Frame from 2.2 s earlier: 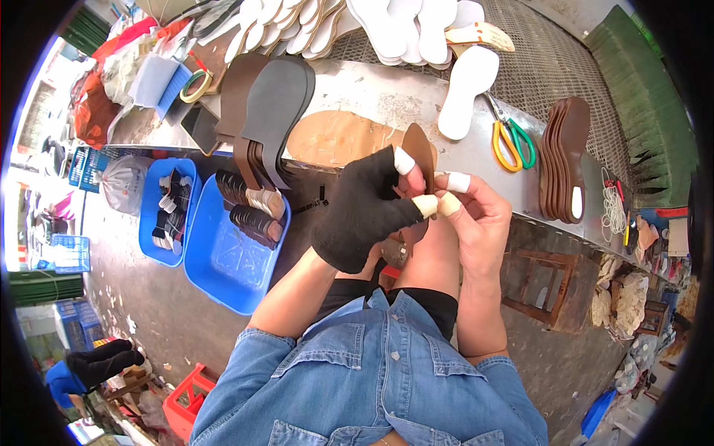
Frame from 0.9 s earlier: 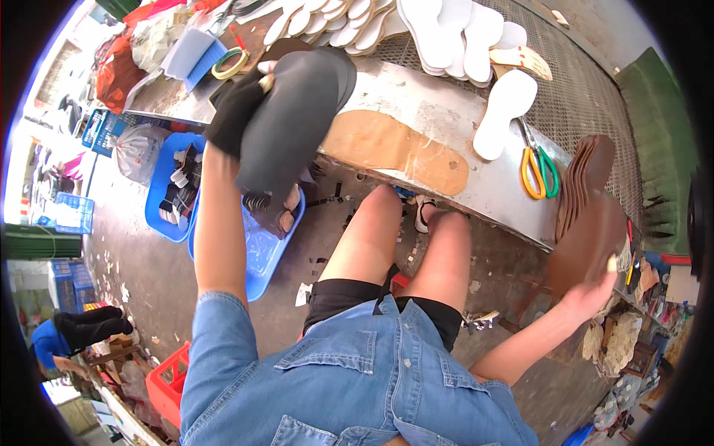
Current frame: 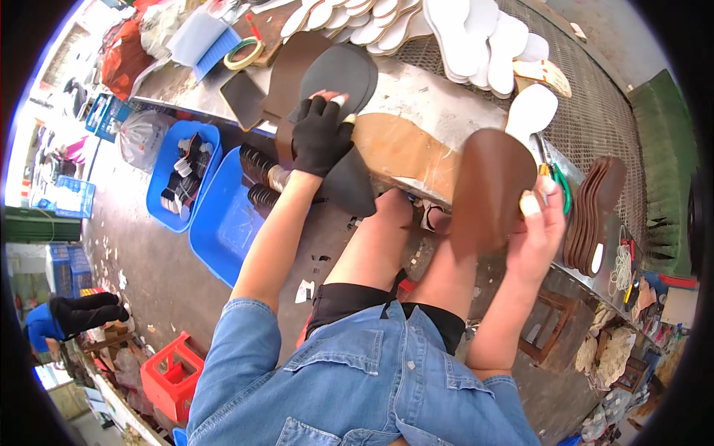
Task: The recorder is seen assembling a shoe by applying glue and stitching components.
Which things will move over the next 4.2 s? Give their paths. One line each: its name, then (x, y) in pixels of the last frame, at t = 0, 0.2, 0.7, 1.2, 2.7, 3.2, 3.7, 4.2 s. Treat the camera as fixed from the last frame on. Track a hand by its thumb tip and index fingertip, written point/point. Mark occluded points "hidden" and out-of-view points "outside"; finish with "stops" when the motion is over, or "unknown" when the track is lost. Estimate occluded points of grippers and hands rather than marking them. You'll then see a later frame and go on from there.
brown leather insole cover with dark backing: (491, 195) (514, 217) (354, 229) (337, 230) (356, 204) (348, 185) (452, 270) (464, 176)
dark grey leather insole cover: (348, 167) (349, 175) (340, 175) (302, 190) (291, 190) (172, 256) (324, 104) (337, 100)
left hand: (347, 117)/(346, 98) (347, 120)/(349, 103) (329, 113)/(326, 101) (287, 226)/(290, 213) (262, 196)/(266, 194) (158, 254)/(160, 236) (347, 56)/(350, 38) (464, 199)/(456, 167)
right hand: (529, 197)/(535, 179) (577, 204)/(589, 179) (358, 200)/(357, 191) (331, 197)/(326, 150) (363, 180)/(353, 165) (361, 164)/(358, 159) (477, 249)/(476, 242) (477, 205)/(479, 192)

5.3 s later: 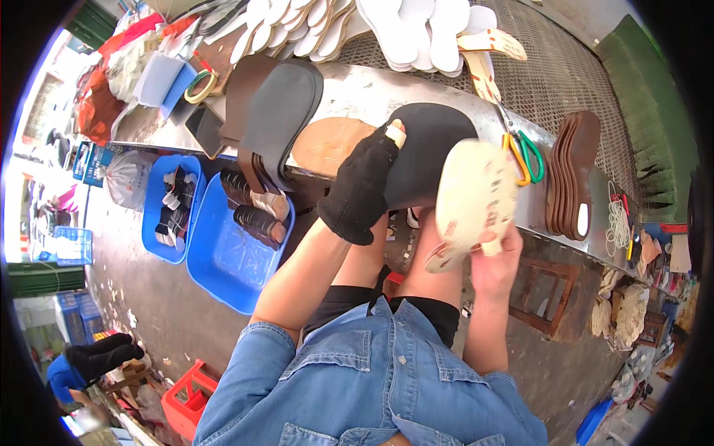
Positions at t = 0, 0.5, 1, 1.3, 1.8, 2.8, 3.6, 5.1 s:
brown leather insole cover with dark backing: (424, 154) (434, 124) (417, 145) (389, 142) (363, 146) (358, 149) (382, 160) (411, 192)
white insole with printed cream underside: (473, 203) (439, 195) (469, 146) (437, 148) (414, 148) (409, 148) (428, 168) (419, 91)
left hand: (395, 140)/(400, 130) (398, 138)/(415, 149) (404, 131)/(426, 125) (412, 184)/(425, 166) (402, 170)/(411, 166) (411, 169)/(411, 145) (430, 209)/(433, 179) (410, 180)/(413, 162)
right hand: (489, 231)/(489, 199) (457, 223)/(454, 197) (467, 221)/(459, 211) (458, 208)/(443, 205) (432, 218)/(430, 216) (461, 189)/(456, 173) (460, 158)/(459, 178) (425, 206)/(434, 188)

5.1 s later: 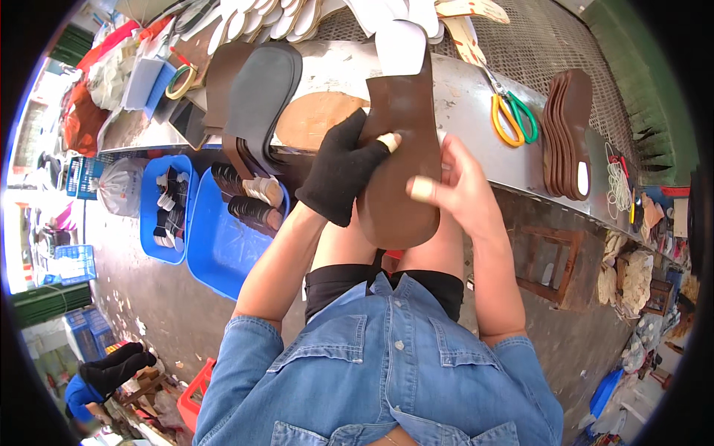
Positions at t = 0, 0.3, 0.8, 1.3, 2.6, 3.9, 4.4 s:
brown leather insole cover with dark backing: (402, 156) (403, 160) (421, 166) (410, 176) (375, 243) (382, 71) (433, 101)
white insole with printed cream underside: (399, 50) (397, 51) (432, 60) (438, 71) (454, 157) (418, 145) (410, 200)
left hand: (399, 142)/(401, 125) (402, 133)/(401, 121) (419, 186)/(414, 142) (403, 141)/(399, 132) (396, 209)/(415, 141) (380, 85)/(394, 86) (420, 119)/(430, 117)
right hand: (418, 169)/(426, 151) (422, 166)/(427, 162) (434, 129)/(444, 135) (430, 145)/(444, 153) (523, 158)/(533, 141) (503, 168)/(510, 154) (466, 163)/(482, 141)

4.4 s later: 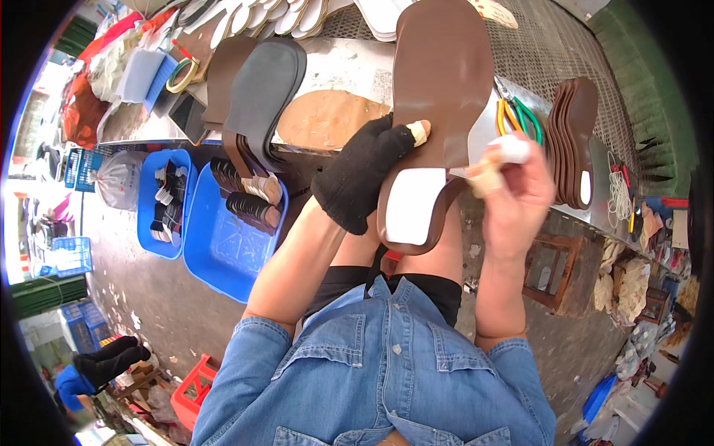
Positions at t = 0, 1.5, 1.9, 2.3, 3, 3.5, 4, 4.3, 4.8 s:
brown leather insole cover with dark backing: (440, 106) (429, 76) (403, 69) (393, 75) (326, 98) (330, 88) (344, 112) (379, 116) (378, 114)
white insole with printed cream underside: (413, 205) (401, 212) (410, 188) (408, 185) (422, 162) (423, 150) (380, 109) (417, 128) (417, 117)
left hand: (426, 124)/(435, 121) (407, 127)/(431, 141) (407, 117)/(410, 103) (385, 100)/(392, 91) (403, 130)/(408, 116) (389, 112)/(396, 98) (372, 111)/(386, 103) (413, 146)/(423, 133) (418, 135)/(422, 128)
right hand: (471, 170)/(488, 148) (442, 235)/(441, 130) (450, 151)/(456, 142) (403, 163)/(424, 163) (450, 153)/(439, 161) (446, 156)/(441, 147) (451, 177)/(456, 154) (440, 161)/(441, 172) (445, 166)/(439, 173)

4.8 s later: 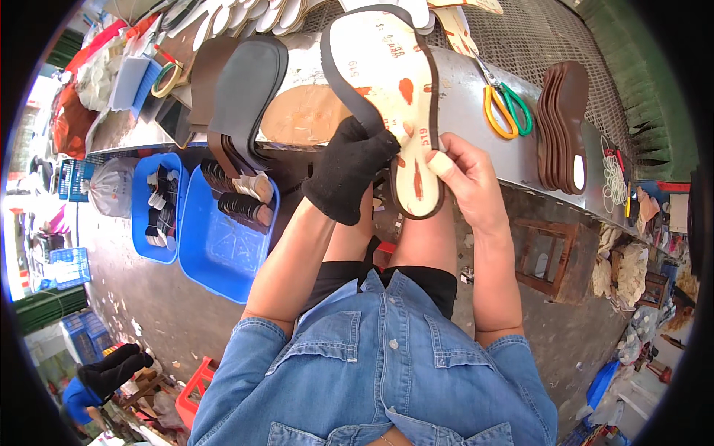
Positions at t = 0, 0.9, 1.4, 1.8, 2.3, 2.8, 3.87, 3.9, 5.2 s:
brown leather insole cover with dark backing: (359, 106) (423, 119) (426, 91) (460, 115) (436, 107) (432, 96) (413, 103) (411, 105) (441, 50)
white insole with printed cream underside: (399, 106) (458, 125) (460, 125) (475, 138) (460, 136) (448, 92) (434, 102) (432, 103) (438, 134)
left hand: (400, 125)/(406, 117) (434, 176)/(434, 144) (447, 151)/(435, 147) (464, 158)/(458, 152) (449, 153)/(444, 138) (439, 139)/(439, 102) (424, 146)/(420, 119) (424, 146)/(422, 119) (403, 93)/(423, 110)
right hand: (430, 155)/(425, 163) (486, 112)/(466, 92) (482, 114)/(465, 90) (501, 110)/(452, 95) (489, 119)/(458, 97) (460, 110)/(467, 85) (419, 119)/(444, 117) (418, 119)/(443, 115) (443, 133)/(441, 114)

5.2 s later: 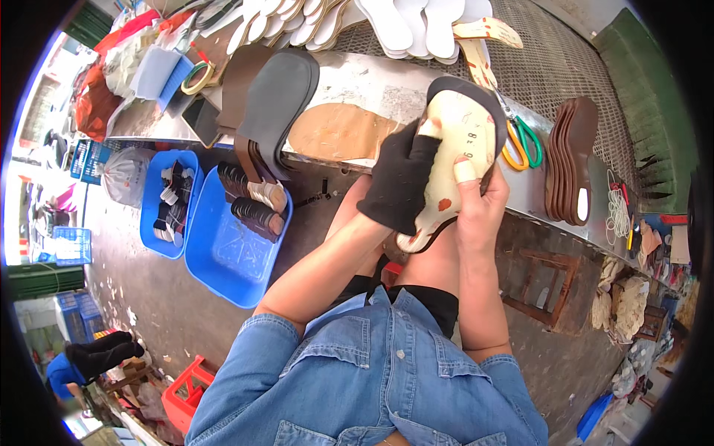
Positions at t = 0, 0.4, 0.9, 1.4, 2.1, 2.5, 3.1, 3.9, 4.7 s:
brown leather insole cover with dark backing: (463, 89) (458, 89) (464, 74) (600, 140) (577, 107) stops
white insole with printed cream underside: (452, 162) (446, 163) (440, 157) (596, 199) (585, 191) (585, 191) (585, 191) hidden hidden
scissors with yellow and green handles: (519, 137) (519, 137) (519, 137) (519, 137) (525, 131) (522, 120) stops
white insole: (386, 21) (386, 21) (386, 21) (386, 21) (386, 21) (386, 21) (386, 21) (386, 15) (344, 39)
bunch of white insoles: (431, 26) (431, 26) (431, 26) (431, 26) (431, 26) (431, 26) (431, 20) (458, 26) (483, 49)
left hand: (424, 122)/(440, 138) (420, 122)/(442, 135) (411, 135)/(429, 133) (415, 148)/(427, 149) (366, 112)/(372, 110) (370, 120)/(373, 112) (359, 98)/(360, 92) outside outside
right hand: (457, 161)/(456, 143) (477, 145)/(454, 140) (496, 169)/(457, 156) (582, 178)/(598, 171) (502, 116)/(514, 107) (442, 40)/(461, 34) outside outside (501, 6)/(504, 3)

